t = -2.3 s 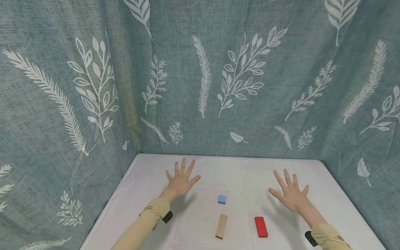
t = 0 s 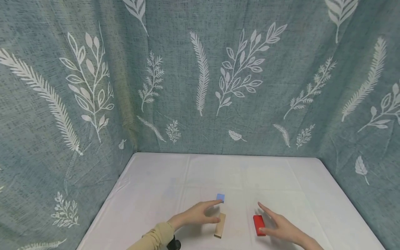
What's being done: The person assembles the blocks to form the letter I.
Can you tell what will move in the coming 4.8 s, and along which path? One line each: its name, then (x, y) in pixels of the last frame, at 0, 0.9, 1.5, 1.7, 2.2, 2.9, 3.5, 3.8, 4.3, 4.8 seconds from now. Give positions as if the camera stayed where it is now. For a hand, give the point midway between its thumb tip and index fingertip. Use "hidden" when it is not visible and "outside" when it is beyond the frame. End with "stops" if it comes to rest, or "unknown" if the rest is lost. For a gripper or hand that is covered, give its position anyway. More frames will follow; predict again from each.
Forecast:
red rectangular block: (259, 225) (259, 225) (259, 225) (260, 225) (259, 224) (259, 224) (258, 223) (258, 222) (256, 216) (253, 217)
long plain wooden block: (220, 226) (220, 226) (220, 226) (221, 225) (220, 225) (220, 225) (220, 225) (222, 221) (226, 207) (228, 198)
left hand: (213, 206) (212, 219) (211, 220) (211, 220) (211, 220) (211, 220) (211, 220) (213, 217) (216, 204) (218, 195)
right hand: (248, 213) (249, 221) (250, 222) (250, 222) (250, 222) (250, 222) (249, 221) (249, 220) (247, 214) (243, 214)

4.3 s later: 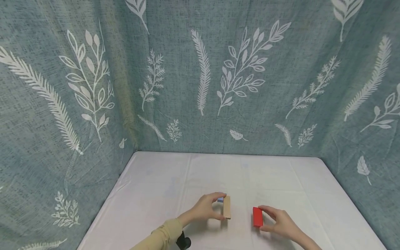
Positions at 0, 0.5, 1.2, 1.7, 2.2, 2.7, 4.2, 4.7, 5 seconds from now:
red rectangular block: (258, 217) (254, 217) (249, 221) (245, 226) (245, 231) (244, 233) stops
long plain wooden block: (227, 207) (229, 198) (229, 193) (229, 193) (228, 194) (228, 196) hidden (228, 199) (229, 198)
left hand: (217, 204) (219, 195) stops
right hand: (248, 214) (244, 214) (239, 218) (236, 222) (236, 227) (235, 230) (235, 234) (234, 231) (236, 224)

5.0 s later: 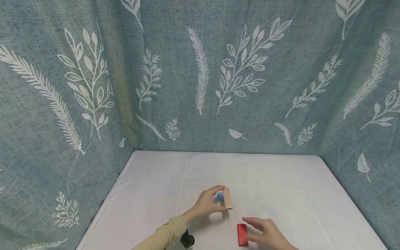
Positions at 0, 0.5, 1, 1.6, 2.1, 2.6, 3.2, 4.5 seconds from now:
long plain wooden block: (227, 198) (228, 199) (229, 199) (230, 190) (237, 192) (239, 197) (239, 203) (239, 211)
left hand: (217, 195) (219, 196) (219, 196) (220, 187) (226, 189) (229, 194) (229, 200) (230, 208)
right hand: (234, 224) (232, 232) stops

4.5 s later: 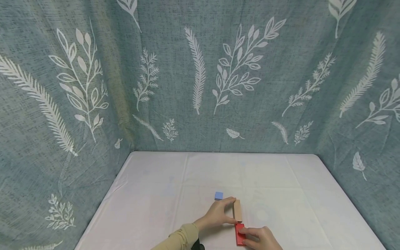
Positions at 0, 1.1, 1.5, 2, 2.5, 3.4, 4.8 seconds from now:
right hand: (230, 233) (230, 232) (230, 234) (230, 233) (230, 233) (231, 233) (228, 224)

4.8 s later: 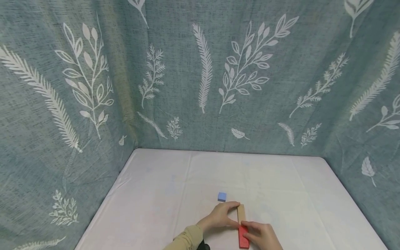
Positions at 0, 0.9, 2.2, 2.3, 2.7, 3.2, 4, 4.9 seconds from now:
small blue cube: (222, 197) (222, 197) (222, 197) (222, 197) (222, 197) (222, 197) (222, 197) (220, 187)
left hand: (231, 212) (230, 210) (212, 193) (212, 192) (214, 194) (213, 195) (213, 195) (211, 184)

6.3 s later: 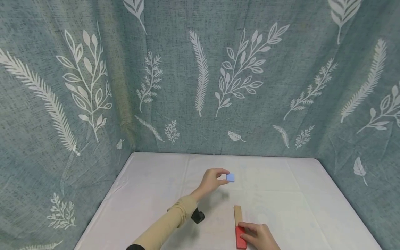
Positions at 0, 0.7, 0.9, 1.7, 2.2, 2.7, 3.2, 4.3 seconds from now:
small blue cube: (230, 178) (235, 184) (234, 186) (235, 193) (236, 195) stops
left hand: (221, 175) (225, 181) (224, 184) (225, 190) (226, 192) stops

